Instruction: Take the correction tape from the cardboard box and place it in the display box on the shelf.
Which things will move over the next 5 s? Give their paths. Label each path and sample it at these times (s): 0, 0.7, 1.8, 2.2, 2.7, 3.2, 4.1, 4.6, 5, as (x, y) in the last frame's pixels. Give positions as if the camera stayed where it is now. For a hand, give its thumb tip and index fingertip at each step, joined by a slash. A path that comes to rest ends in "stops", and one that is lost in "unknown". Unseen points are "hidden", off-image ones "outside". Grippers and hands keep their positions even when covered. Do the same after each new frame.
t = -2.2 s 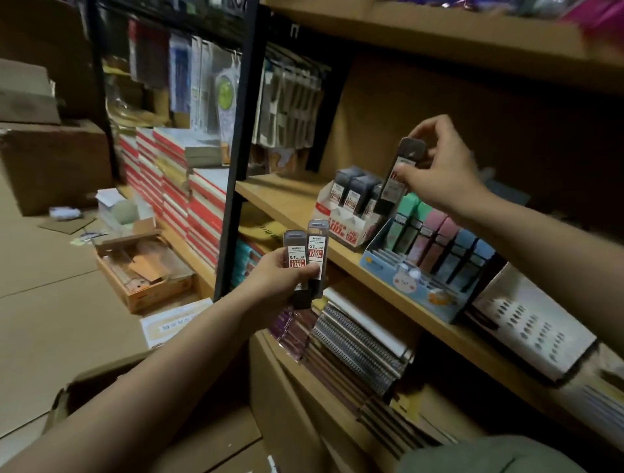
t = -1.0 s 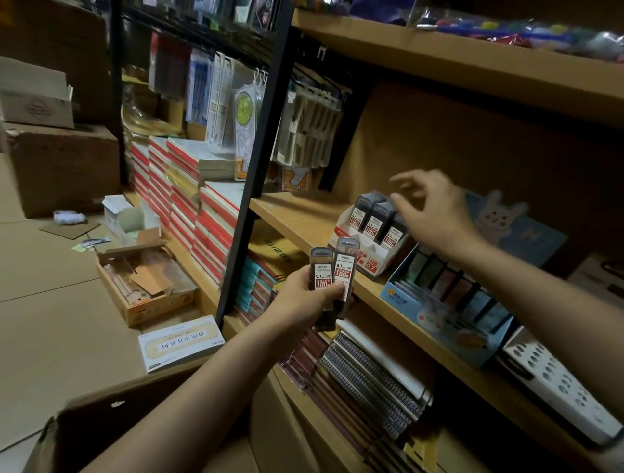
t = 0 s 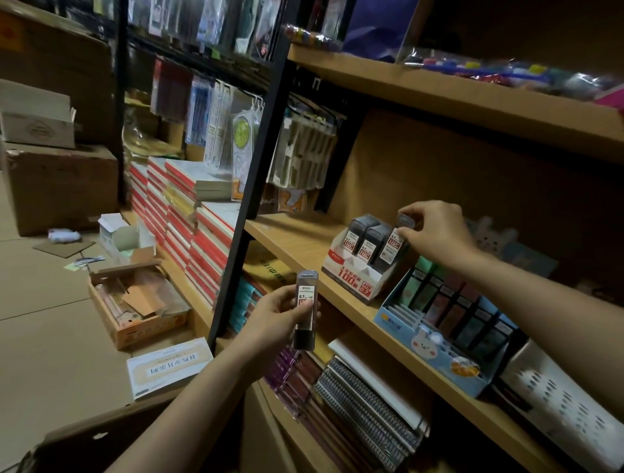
dark gray case with white label: (393, 245) (385, 262) stops
dark gray case with white label: (305, 308) (321, 293) (351, 238) stops
left hand: (310, 301)/(313, 286) (323, 293)/(324, 274) (365, 270)/(339, 244) (353, 278)/(336, 245) outside outside outside outside outside
right hand: (398, 228)/(400, 209) (370, 233)/(372, 219) (355, 221)/(356, 213) (364, 221)/(360, 203) outside outside outside outside outside

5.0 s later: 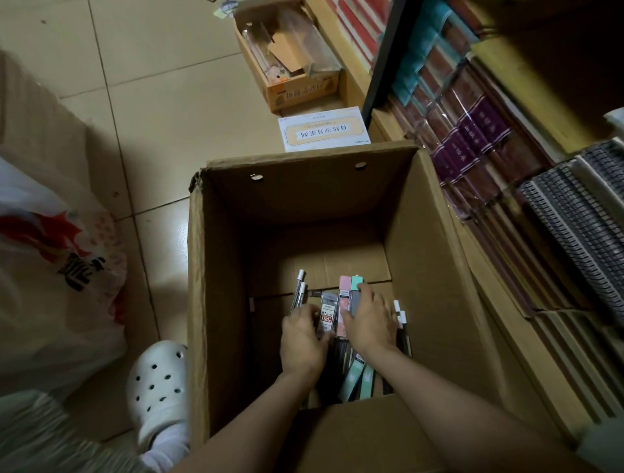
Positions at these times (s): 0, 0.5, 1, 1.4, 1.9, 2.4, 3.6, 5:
dark gray case with white label: (328, 316) (320, 303) (291, 300) (307, 301) (391, 225) hidden hidden hidden
mint green slim case: (355, 297) (351, 312) (306, 305) (323, 310) (379, 227) outside outside hidden
pink slim case: (343, 305) (343, 305) (341, 307) (347, 305) (504, 322) hidden hidden hidden
left hand: (331, 329)/(319, 305) (316, 303)/(314, 292) (309, 296)/(302, 291) (323, 295)/(315, 294) (385, 222)/(372, 206) outside outside unknown
right hand: (344, 304)/(360, 284) (345, 309)/(355, 300) (345, 300)/(357, 293) (342, 300)/(351, 294) (423, 248)/(455, 199) unknown

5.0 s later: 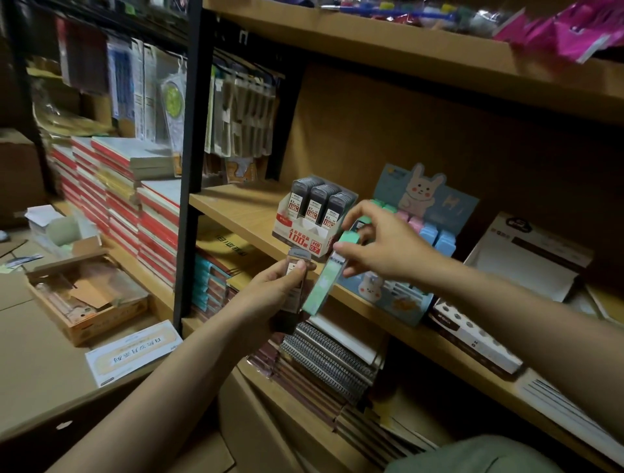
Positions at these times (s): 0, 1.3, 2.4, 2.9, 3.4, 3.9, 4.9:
dark gray case with white label: (293, 283) (297, 282) (312, 174) (294, 199) hidden hidden hidden
mint green slim case: (331, 272) (369, 239) (374, 235) stops
left hand: (307, 262)/(321, 264) (301, 267)/(303, 258) (292, 245)/(264, 221) (310, 241)/(280, 210) (287, 259)/(268, 226) outside outside
right hand: (336, 247)/(342, 231) (367, 224)/(381, 208) (312, 154)/(312, 138) (289, 181)/(292, 165) (277, 219)/(271, 192) (236, 452)/(247, 380) (237, 451)/(248, 381)

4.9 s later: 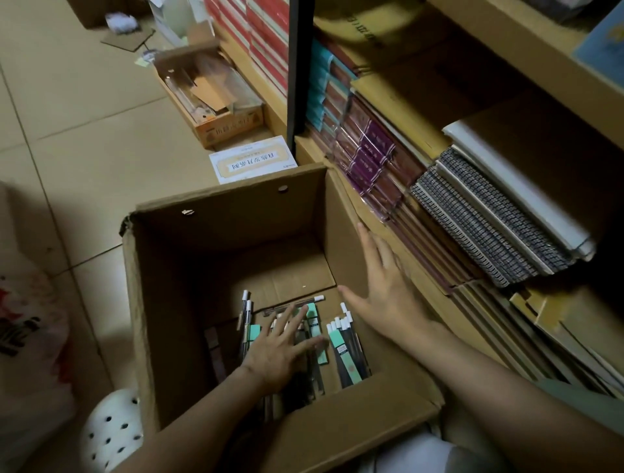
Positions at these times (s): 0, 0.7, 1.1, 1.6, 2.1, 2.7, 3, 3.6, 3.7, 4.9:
mint green slim case: (345, 355) (329, 345) (324, 338) (318, 337) (315, 314) (441, 145) hidden outside outside hidden
mint green slim case: (317, 334) (317, 334) (317, 334) (311, 331) (304, 304) (409, 84) (533, 67) (571, 8) (557, 13) outside
mint green slim case: hidden (299, 336) (296, 328) (282, 321) (263, 290) (346, 82) (496, 23) outside outside outside
left hand: (307, 363)/(323, 327) (302, 345)/(291, 330) (303, 334)/(291, 324) (286, 332)/(281, 328) (273, 296)/(272, 283) (416, 135)/(398, 137) (550, 60)/(541, 68) (572, 15)/outside (561, 14)/outside outside
right hand: (339, 285)/(362, 221) (323, 346)/(330, 324) (310, 321)/(320, 313) (306, 319)/(320, 314) (301, 290)/(309, 279) (488, 36)/(445, 88) unknown

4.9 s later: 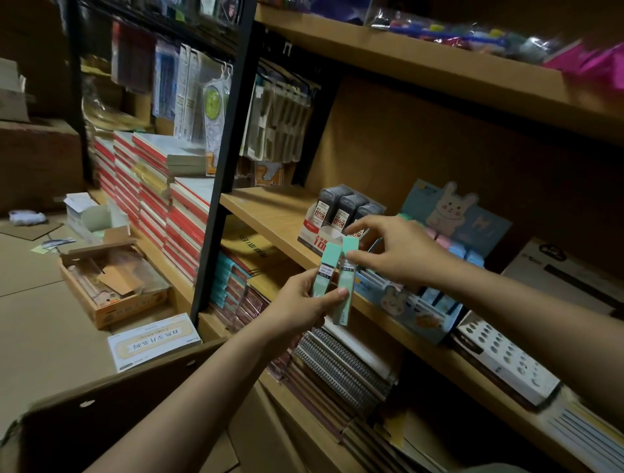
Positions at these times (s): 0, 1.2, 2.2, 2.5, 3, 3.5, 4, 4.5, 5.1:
mint green slim case: (346, 279) (398, 250) (394, 259) (394, 259) (394, 259) (394, 259) hidden hidden hidden
mint green slim case: (325, 273) (318, 273) (391, 235) (391, 248) (391, 249) (377, 251) (383, 248) stops
left hand: (345, 289)/(347, 281) (321, 272)/(322, 254) (372, 295)/(360, 256) (370, 313)/(364, 267) (364, 317)/(365, 269) (357, 321)/(365, 268) (316, 354)/(331, 307) outside outside
right hand: (344, 252)/(342, 230) (397, 237)/(407, 219) (405, 212)/(404, 199) (405, 224)/(404, 217) (400, 221)/(399, 214) (388, 226)/(388, 217) (392, 237)/(389, 220) outside/(200, 463) outside

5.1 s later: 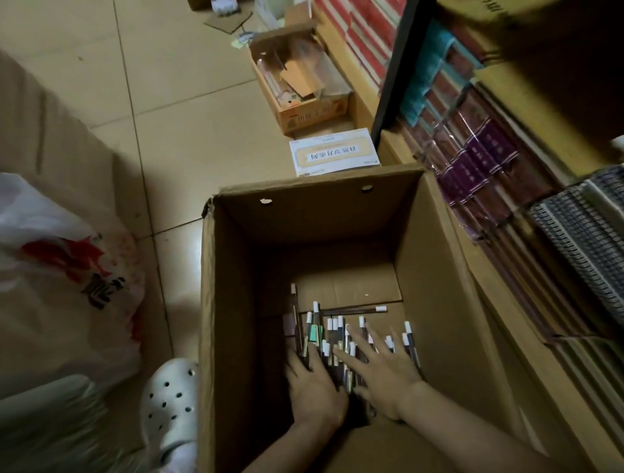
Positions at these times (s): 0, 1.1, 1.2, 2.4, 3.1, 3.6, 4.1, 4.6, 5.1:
mint green slim case: (314, 339) (331, 354) (333, 348) hidden hidden hidden hidden hidden hidden
pink slim case: (290, 334) (306, 332) (301, 330) hidden hidden hidden hidden hidden hidden
left hand: (340, 381)/(305, 338) (304, 341)/(301, 332) (302, 337)/(298, 327) unknown
right hand: (350, 382)/(333, 342) (328, 363)/(331, 319) (325, 358)/(332, 316) unknown

